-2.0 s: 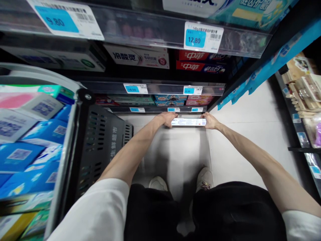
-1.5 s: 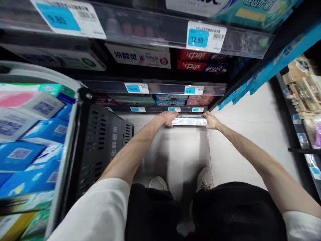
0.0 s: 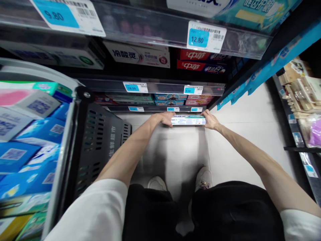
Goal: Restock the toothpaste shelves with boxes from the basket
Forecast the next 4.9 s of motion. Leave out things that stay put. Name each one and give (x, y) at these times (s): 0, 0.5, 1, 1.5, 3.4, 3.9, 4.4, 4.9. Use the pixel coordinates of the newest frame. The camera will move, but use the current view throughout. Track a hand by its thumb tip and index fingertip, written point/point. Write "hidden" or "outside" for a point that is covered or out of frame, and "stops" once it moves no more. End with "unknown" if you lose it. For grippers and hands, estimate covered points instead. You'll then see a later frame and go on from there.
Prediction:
white and teal toothpaste box: (189, 120) (189, 118) (189, 118) (187, 120) (191, 116) (236, 99) hidden outside
left hand: (171, 127)/(175, 119) (171, 123)/(177, 112) (171, 126)/(175, 117) (169, 123)/(175, 115) (175, 125)/(179, 113) (187, 112)/(207, 88) outside outside
right hand: (202, 124)/(200, 116) (201, 127)/(201, 117) (203, 124)/(200, 115) (202, 126)/(199, 117) (198, 119)/(198, 114) (200, 123)/(200, 120) (199, 121)/(198, 117) (199, 126)/(200, 123)

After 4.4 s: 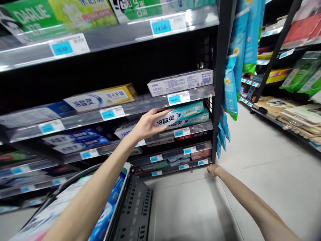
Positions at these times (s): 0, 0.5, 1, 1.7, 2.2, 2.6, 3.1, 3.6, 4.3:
white and teal toothpaste box: (180, 115) (184, 108) (183, 106) (176, 105) (176, 105) (176, 105) hidden hidden hidden
left hand: (169, 126)/(171, 110) (171, 112)/(169, 106) (172, 109)/(169, 101) (158, 124)/(159, 115) (106, 161)/(113, 155) (56, 191)/(60, 184) outside outside outside
right hand: (205, 173)/(205, 169) (208, 178)/(208, 174) (208, 181)/(208, 176) (204, 181)/(204, 177) (204, 181)/(203, 180) (203, 181)/(202, 180) (180, 187)/(184, 186) unknown

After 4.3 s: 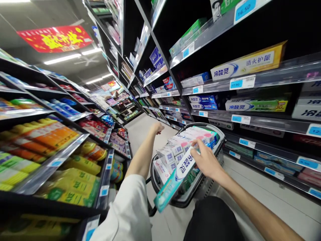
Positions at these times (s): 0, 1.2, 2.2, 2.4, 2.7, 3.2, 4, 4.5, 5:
white and teal toothpaste box: (177, 177) outside outside outside outside outside outside outside outside
left hand: (165, 128)/(163, 130) outside (292, 70)/(298, 76) (294, 69)/(308, 70) (316, 85)/(312, 58) outside outside (261, 67)/(282, 65) (275, 67)/(306, 64)

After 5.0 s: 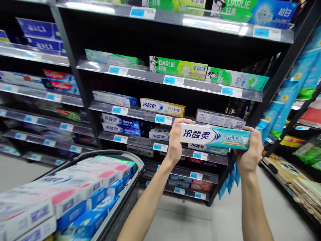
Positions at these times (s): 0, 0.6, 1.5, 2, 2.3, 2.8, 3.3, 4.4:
white and teal toothpaste box: (215, 137) (210, 135) (209, 135) (212, 135) (207, 132) (207, 133) (208, 134) (205, 135)
left hand: (177, 122)/(188, 124) (174, 120)/(185, 122) (175, 119)/(185, 122) (181, 122)/(186, 122) (176, 126)/(181, 115) (179, 120)/(183, 121) (180, 121)/(183, 122) (163, 116)/(181, 122)

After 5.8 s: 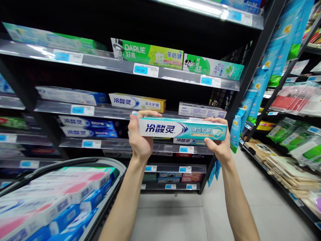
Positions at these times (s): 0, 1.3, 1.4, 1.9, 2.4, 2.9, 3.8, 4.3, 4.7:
left hand: (128, 112)/(153, 117) (130, 111)/(154, 116) (130, 111)/(154, 116) (128, 110)/(154, 116) (150, 122)/(159, 112) (145, 125)/(152, 115) (147, 119)/(155, 116) stops
right hand: (203, 138)/(212, 123) (197, 140)/(210, 123) (197, 140)/(210, 123) (199, 137)/(205, 118) (200, 141)/(210, 121) (194, 138)/(207, 123) stops

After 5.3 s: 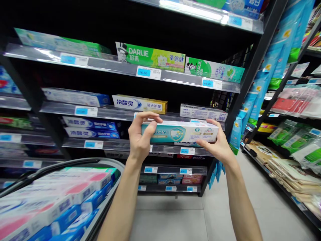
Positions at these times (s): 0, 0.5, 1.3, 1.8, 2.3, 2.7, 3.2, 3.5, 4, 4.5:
white and teal toothpaste box: (180, 132) (186, 131) (186, 136) (186, 137) (187, 133) (195, 134) (189, 145) (189, 134) stops
left hand: (156, 122)/(156, 117) (158, 125)/(151, 108) (151, 129)/(156, 117) (153, 129)/(160, 119) (160, 129)/(160, 109) (186, 141)/(182, 128) (182, 145)/(180, 134) (178, 135)/(173, 126) (177, 134)/(174, 129) (181, 137)/(178, 126)
right hand: (196, 141)/(206, 121) (200, 141)/(216, 124) (206, 140)/(209, 124) (205, 142)/(207, 127) (210, 137)/(209, 125) (217, 137)/(210, 124) (208, 156)/(201, 143) (208, 142)/(203, 132) (204, 138)/(199, 132) (195, 138)/(196, 131)

